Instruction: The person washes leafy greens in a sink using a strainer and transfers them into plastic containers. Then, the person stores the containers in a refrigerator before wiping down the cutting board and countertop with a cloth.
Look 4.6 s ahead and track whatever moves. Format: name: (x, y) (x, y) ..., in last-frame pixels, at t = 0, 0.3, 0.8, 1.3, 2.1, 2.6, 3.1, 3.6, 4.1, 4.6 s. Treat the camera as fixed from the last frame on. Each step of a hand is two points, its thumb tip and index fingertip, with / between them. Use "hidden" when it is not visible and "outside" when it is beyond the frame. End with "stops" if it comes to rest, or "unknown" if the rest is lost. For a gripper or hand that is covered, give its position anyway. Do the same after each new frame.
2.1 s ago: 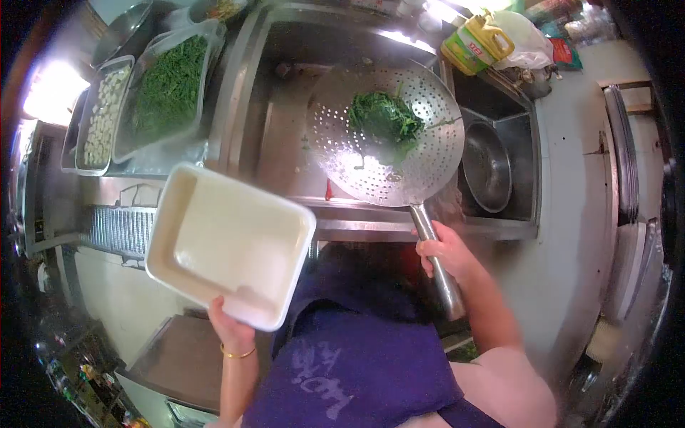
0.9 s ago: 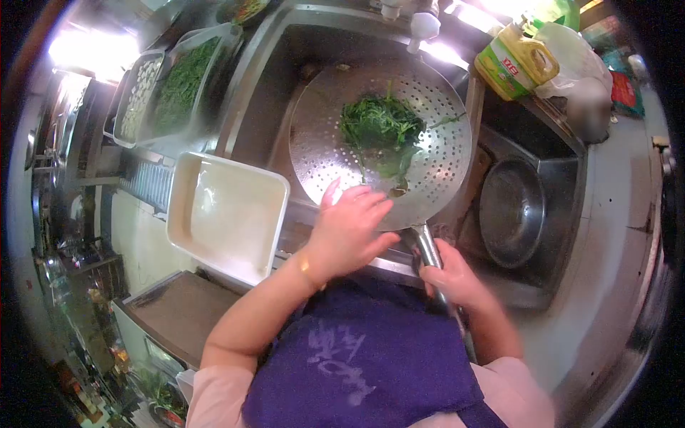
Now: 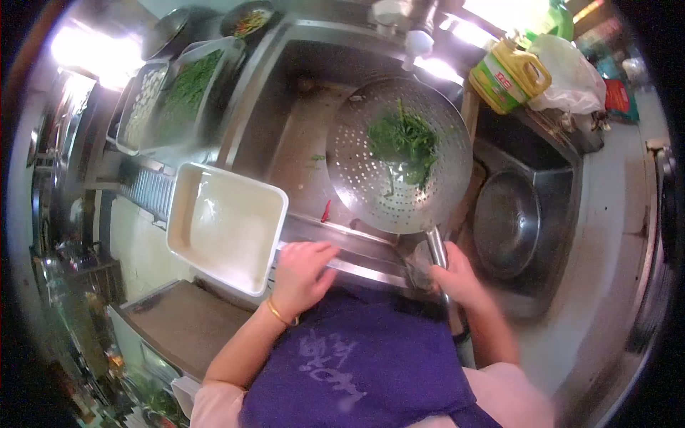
white rectangular plastic tray: (227, 228) (227, 228) (227, 228) (227, 228) (227, 228) (227, 228) (227, 228) (227, 228) (227, 223) (243, 220)
long-handled perforated metal strainer: (399, 154) (391, 156) (405, 168) (414, 161) (408, 157) (369, 143) (298, 146) (290, 109) (354, 100) (357, 151)
small bunch of long-stemmed greens: (402, 142) (386, 150) (391, 186) (424, 198) (186, 227) (185, 233) (127, 275) (127, 275) (160, 257) (186, 251)
left hand: (329, 271)/(333, 252) (277, 262)/(274, 243) (436, 201)/(442, 154) (439, 198)/(447, 178) (199, 208)/(193, 200) (205, 225)/(194, 207) (304, 196)/(300, 148) (218, 230)/(216, 215) (189, 273)/(163, 265) (226, 281)/(216, 269)
right hand: (430, 268)/(432, 254) (419, 273)/(421, 259) (418, 318)/(423, 300) (427, 310)/(430, 295) (414, 297)/(417, 280) (382, 306)/(387, 290) (337, 323)/(339, 295) (328, 289)/(332, 264) (388, 256)/(394, 236) (392, 210)/(393, 208)

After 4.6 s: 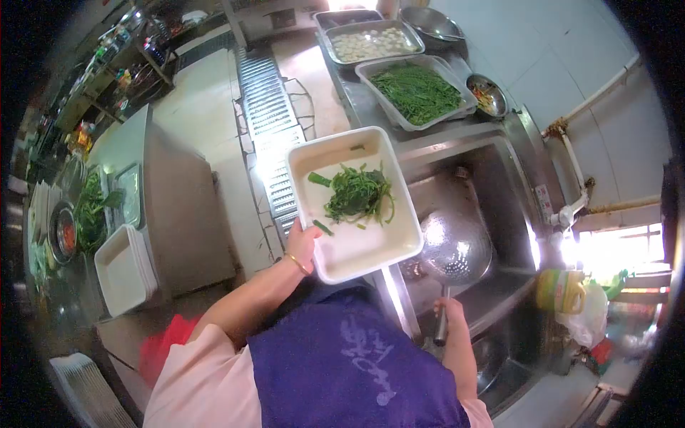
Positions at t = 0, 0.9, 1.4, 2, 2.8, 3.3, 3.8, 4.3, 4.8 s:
white rectangular plastic tray: (354, 203) (316, 180) (288, 155) (290, 144) (299, 141) (289, 138) (258, 139) (167, 144) (134, 135)
small bunch of long-stemmed greens: (358, 193) (250, 152) (195, 132) (221, 137) (213, 120) (250, 132) (212, 137) (158, 148) (130, 134)
left hand: (320, 234)/(317, 215) (264, 208)/(260, 188) (241, 182)/(239, 166) (245, 170)/(243, 158) (258, 170)/(256, 155) (246, 171)/(243, 155) (227, 174)/(225, 168) (148, 175)/(147, 170) (121, 153)/(125, 153)
right hand: (441, 301)/(440, 300) (308, 158)/(307, 145) (258, 109)/(258, 102) (265, 147)/(266, 132) (262, 80)/(266, 68) (266, 101)/(263, 80) (242, 142)/(228, 133) (169, 125)/(160, 112) (145, 125)/(146, 118)

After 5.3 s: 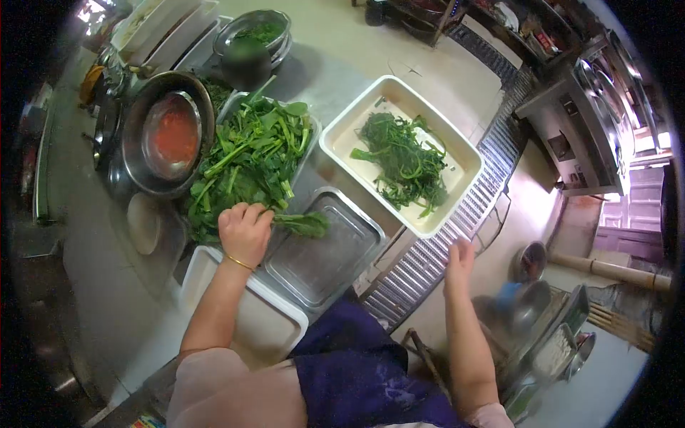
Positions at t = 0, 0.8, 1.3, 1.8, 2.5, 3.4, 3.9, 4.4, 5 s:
clear plastic container: (517, 405) (517, 405) (514, 413) (512, 413) outside outside outside outside outside
pile of chopped leafy greens: (517, 409) (517, 409) (513, 420) (514, 422) outside outside outside outside outside
left hand: (267, 223)/(271, 215) (434, 305)/(424, 303) (503, 411)/(495, 397) (495, 410)/(506, 396) outside outside outside outside outside
right hand: (453, 246)/(459, 238) (455, 392)/(455, 387) outside outside outside outside outside outside outside

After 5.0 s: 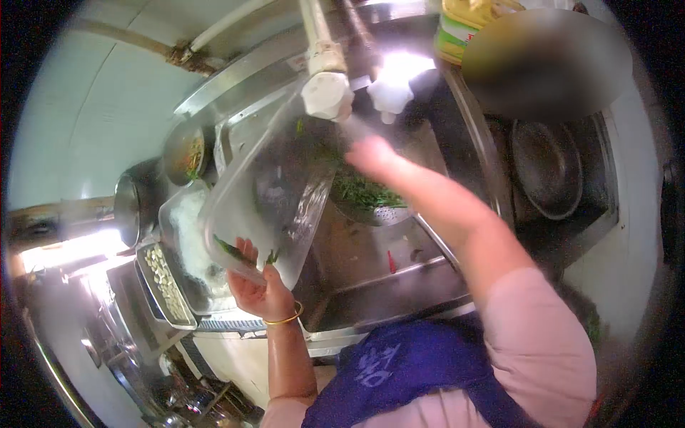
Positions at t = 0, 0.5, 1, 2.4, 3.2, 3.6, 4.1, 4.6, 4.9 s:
clear plastic container: (273, 187) (277, 194) (271, 196) (181, 288) (204, 255) stops
pile of chopped leafy greens: (366, 187) (366, 187) (366, 187) (366, 176) (374, 175) (356, 169) (339, 160) (357, 166) (352, 166)
left hand: (267, 269)/(234, 247) (274, 264)/(247, 246) (267, 274)/(232, 249) (215, 336)/(209, 329) (299, 234)/(292, 219) (354, 163)/(353, 170) (362, 174)/(346, 156) (340, 176)/(335, 174) (344, 159)/(347, 159)
right hand: (361, 165)/(358, 161) (292, 144)/(296, 129) (297, 262)/(292, 256) (371, 154)/(368, 129) (379, 162)/(393, 136) (364, 171)/(369, 152) (378, 160)/(376, 138) (364, 155)/(371, 128) (351, 165)/(351, 139)

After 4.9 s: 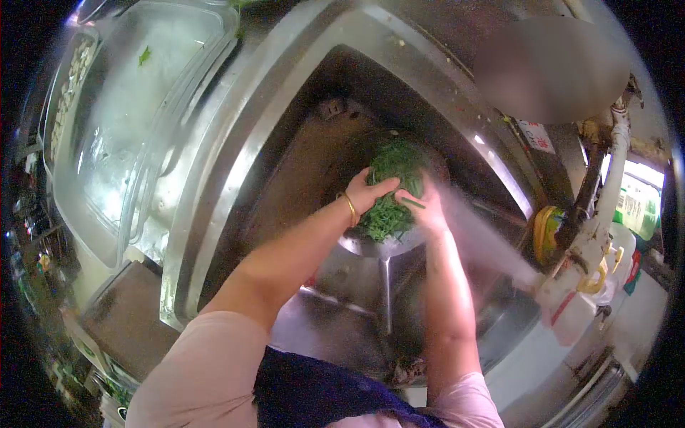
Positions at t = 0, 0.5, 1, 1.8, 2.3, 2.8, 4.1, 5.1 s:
clear plastic container: (139, 123) (139, 123) (139, 123) (139, 123) (139, 123) (139, 123) (139, 123) (123, 136)
pile of chopped leafy greens: (390, 190) (409, 199) (391, 193) (389, 202) (394, 198) (383, 194) (364, 203) (364, 203)
large handful of chopped greens: hidden hidden hidden hidden hidden hidden (421, 265) (95, 145)
left hand: (396, 182)/(385, 170) (418, 208)/(423, 189) (366, 205)/(350, 172) (339, 199)/(348, 187) (350, 202)/(349, 187) (382, 159)/(383, 156) (355, 397)/(346, 346) (69, 221)/(75, 210)
right hand: (395, 194)/(414, 167) (442, 221)/(452, 199) (420, 215)/(426, 202) (563, 323)/(603, 297) (545, 315)/(574, 305) (374, 203)/(414, 160) (340, 351)/(456, 373) (85, 190)/(79, 164)

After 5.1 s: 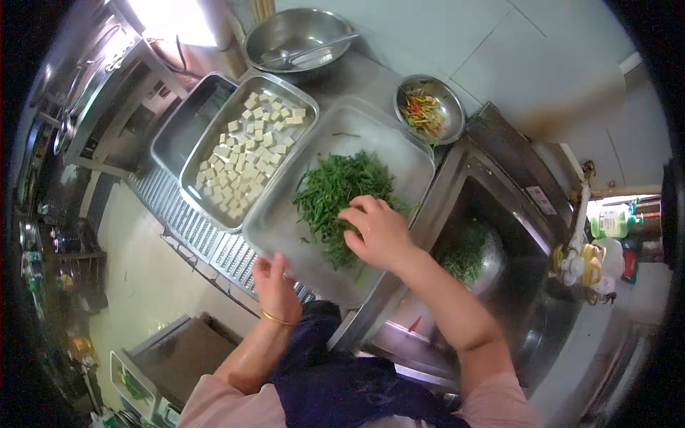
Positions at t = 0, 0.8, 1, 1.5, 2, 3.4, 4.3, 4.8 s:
long-handled perforated metal strainer: (469, 257) (469, 257) (461, 255) (473, 310) (455, 325) (460, 315) (461, 314) (460, 300)
clear plastic container: (340, 201) (358, 205) stops
pile of chopped leafy greens: (462, 257) (462, 257) (462, 260) (484, 326) (460, 328) (464, 338) (460, 343) (454, 332)
large handful of chopped greens: (342, 201) (356, 208) stops
left hand: (281, 255)/(270, 248) (286, 298)/(306, 295) (314, 345)/(321, 348) (478, 366)/(474, 342) (465, 362)/(483, 333) (541, 342)/(548, 330) (366, 252)/(375, 230) (411, 378)/(417, 364)
right hand: (354, 231)/(343, 210) (477, 312)/(479, 312) (453, 319)/(453, 318) (477, 388)/(478, 381) (465, 407)/(464, 396) (459, 406)/(457, 395) (447, 413)/(447, 402) (462, 402)/(461, 392)

